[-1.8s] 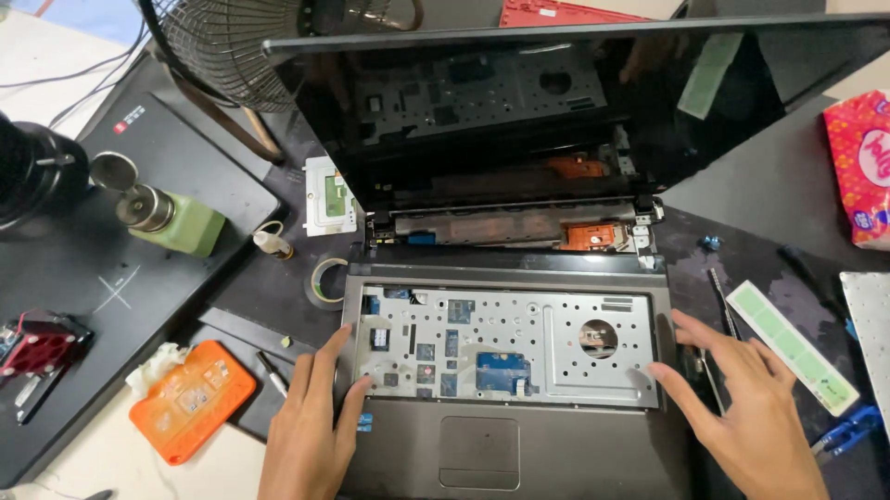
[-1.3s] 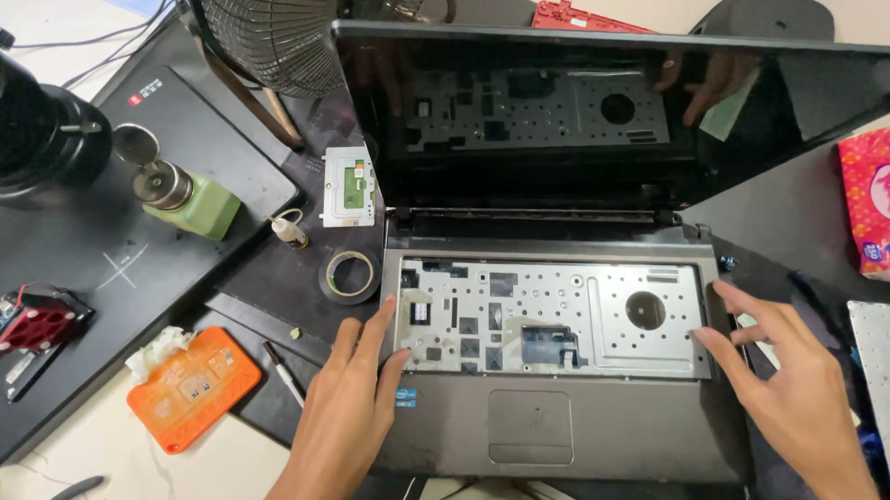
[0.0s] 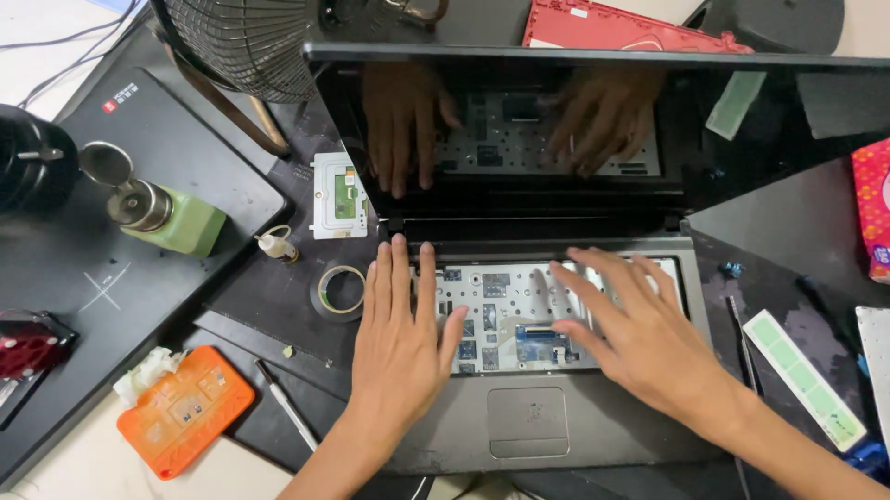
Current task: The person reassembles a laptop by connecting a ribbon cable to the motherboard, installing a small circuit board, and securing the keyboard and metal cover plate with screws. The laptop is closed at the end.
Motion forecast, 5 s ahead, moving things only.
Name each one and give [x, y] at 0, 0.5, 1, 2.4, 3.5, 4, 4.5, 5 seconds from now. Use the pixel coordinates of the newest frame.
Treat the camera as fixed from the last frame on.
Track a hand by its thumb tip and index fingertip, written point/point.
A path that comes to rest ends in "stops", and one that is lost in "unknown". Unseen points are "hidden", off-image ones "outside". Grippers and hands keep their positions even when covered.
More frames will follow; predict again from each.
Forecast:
gray laptop top case with metal plate: [535, 350] [536, 355] [529, 357] [551, 364] [549, 366] [555, 355] stops
black and blue screwdriver: [837, 328] [837, 328] [837, 328] [837, 328] [837, 328] [834, 318] outside outside
left hand: [460, 308]/[421, 249] [436, 317]/[420, 254] [386, 411]/[358, 420] [519, 496]/[523, 442] outside/[682, 457] [732, 495]/[694, 470] [838, 371]/[859, 354] [817, 349]/[828, 343]
right hand: [562, 330]/[561, 266] [458, 295]/[443, 250] [445, 300]/[434, 252] [594, 491]/[567, 450] [720, 497]/[717, 462] [883, 347]/outside outside outside

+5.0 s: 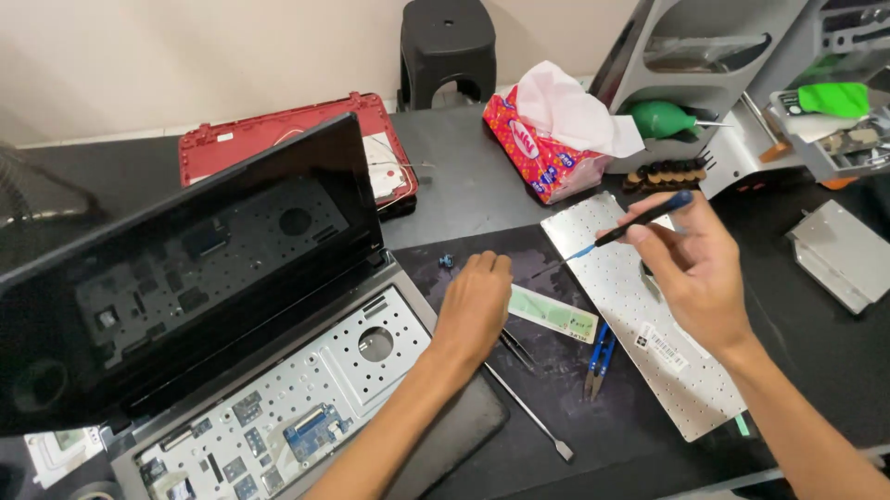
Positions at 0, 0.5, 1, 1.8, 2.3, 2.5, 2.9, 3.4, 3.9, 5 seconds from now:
black and blue screwdriver: [619, 232] [474, 263] [335, 280] [327, 288] [313, 328] [287, 415] [282, 443] [235, 488] [245, 489] [322, 352]
left hand: [501, 286]/[502, 278] [309, 394]/[299, 394] [245, 401]/[243, 379] [244, 404]/[246, 383] [242, 423]/[225, 389] [259, 420]/[238, 421] [295, 455]/[263, 431] [297, 455]/[268, 440] [297, 453]/[268, 445] [297, 446]/[270, 432]
right hand: [634, 235]/[637, 212] [491, 259]/[500, 239] [347, 272]/[347, 244] [338, 276]/[345, 250] [333, 323]/[338, 240] [322, 407]/[298, 361] [316, 447]/[288, 416] [275, 481]/[241, 472] [287, 484]/[263, 470] [339, 375]/[347, 312]

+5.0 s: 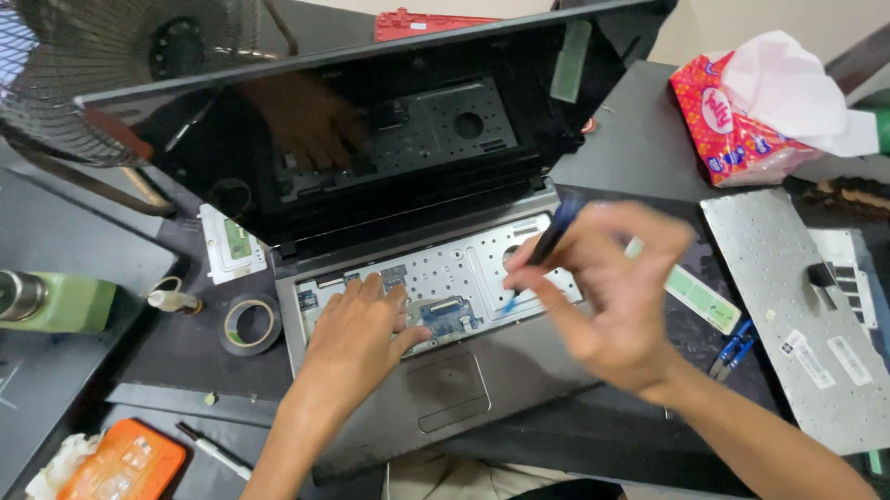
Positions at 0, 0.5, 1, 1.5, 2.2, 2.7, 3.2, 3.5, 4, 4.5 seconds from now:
black and blue screwdriver: [542, 250] [679, 248] [640, 240] stops
dark metal tweezers: [625, 289] [625, 289] [640, 296] [630, 307] [635, 260] [606, 290] [526, 318] [519, 324] stops
left hand: [424, 337]/[402, 317] [469, 329]/[452, 315] [468, 330]/[460, 318] [440, 323]/[442, 310] [456, 344]/[450, 344] [453, 339]/[449, 340] [447, 327]/[445, 324] [448, 329]/[447, 327] stops
right hand: [530, 280]/[587, 217] [664, 242]/[658, 210] [639, 297]/[654, 265] [623, 318]/[623, 289] [651, 279]/[653, 266] [619, 296]/[586, 266] [532, 331]/[517, 307] [549, 341]/[501, 321] stops

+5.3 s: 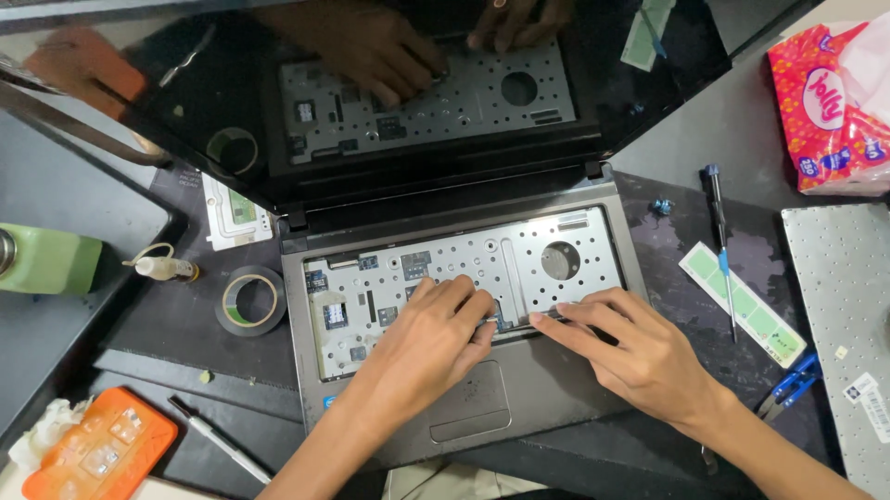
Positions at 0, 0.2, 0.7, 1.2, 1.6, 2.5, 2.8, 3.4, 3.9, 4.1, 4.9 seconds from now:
left hand: [490, 333]/[481, 318] [487, 330]/[478, 320] [473, 343]/[477, 323] [462, 363]/[477, 337] [464, 362]/[487, 337] [461, 366]/[490, 340] [462, 367]/[490, 341] [463, 364]/[488, 341] [473, 370]/[489, 342] [470, 383]/[491, 340] [465, 377]/[489, 338]

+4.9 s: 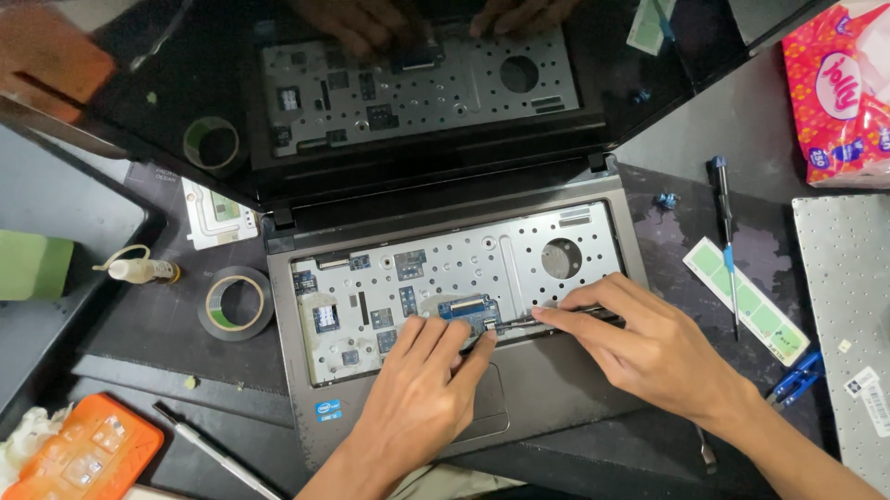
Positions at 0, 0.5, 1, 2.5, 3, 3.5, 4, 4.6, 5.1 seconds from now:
dark metal tweezers: [559, 315] [557, 316] [554, 314] [558, 295] [400, 321] [356, 312] stops
left hand: [460, 371]/[485, 332] [459, 370]/[480, 333] [449, 367]/[479, 314] [446, 344]/[457, 315] [234, 316]/[241, 295] [243, 334]/[243, 315] [254, 341]/[257, 325] [270, 362]/[281, 329] [265, 352]/[274, 339]
right hand: [577, 334]/[541, 311] [580, 335]/[542, 310] [586, 330]/[540, 309] [570, 308]/[552, 281] [396, 328]/[384, 313] [343, 328]/[342, 304] [342, 322]/[329, 302] stops

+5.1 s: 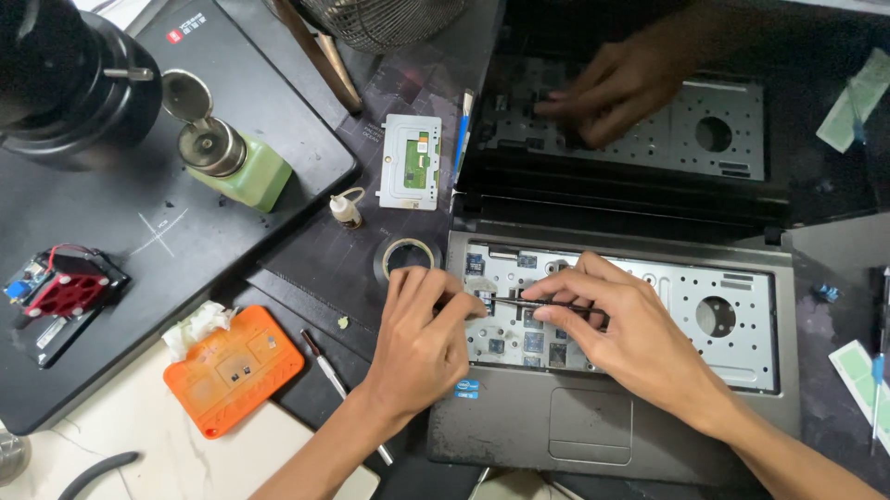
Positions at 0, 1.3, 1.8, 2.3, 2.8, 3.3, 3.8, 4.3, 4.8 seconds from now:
right hand: [539, 317]/[524, 291] [541, 322]/[527, 294] [553, 317]/[538, 295] [545, 316]/[534, 296] [547, 313]/[537, 288] [544, 315]/[532, 292] [544, 313]/[531, 292] [542, 314]/[532, 291] [555, 307]/[548, 279]

